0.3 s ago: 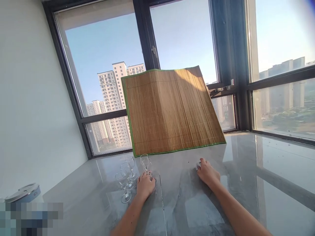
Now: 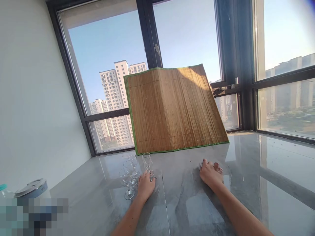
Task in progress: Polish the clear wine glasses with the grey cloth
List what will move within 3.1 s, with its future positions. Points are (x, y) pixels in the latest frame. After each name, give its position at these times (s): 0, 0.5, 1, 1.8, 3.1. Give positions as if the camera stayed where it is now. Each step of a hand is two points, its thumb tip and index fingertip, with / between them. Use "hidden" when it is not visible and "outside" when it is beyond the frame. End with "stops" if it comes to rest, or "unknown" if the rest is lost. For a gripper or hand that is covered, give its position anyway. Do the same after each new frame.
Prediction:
clear wine glass: (127, 182) (125, 181) (128, 176) (165, 169) (154, 165)
grey cloth: (201, 167) (193, 166) (192, 169) (189, 166) (156, 164)
left hand: (153, 179)/(152, 176) (134, 190)/(130, 187) (134, 183)/(131, 183) (164, 175)/(164, 173) unknown
right hand: (205, 167)/(204, 164) (196, 168)/(193, 158) (193, 171)/(192, 163) (191, 169)/(188, 162) (161, 173)/(157, 156)

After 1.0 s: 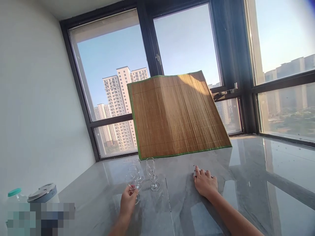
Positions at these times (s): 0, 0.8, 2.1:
clear wine glass: (133, 180) (169, 174) (161, 171)
grey cloth: (195, 174) (192, 171) (161, 168)
left hand: (139, 188)/(136, 188) (168, 180)/(168, 177) unknown
right hand: (196, 176)/(196, 168) (194, 174)/(191, 167) (166, 177)/(162, 161)

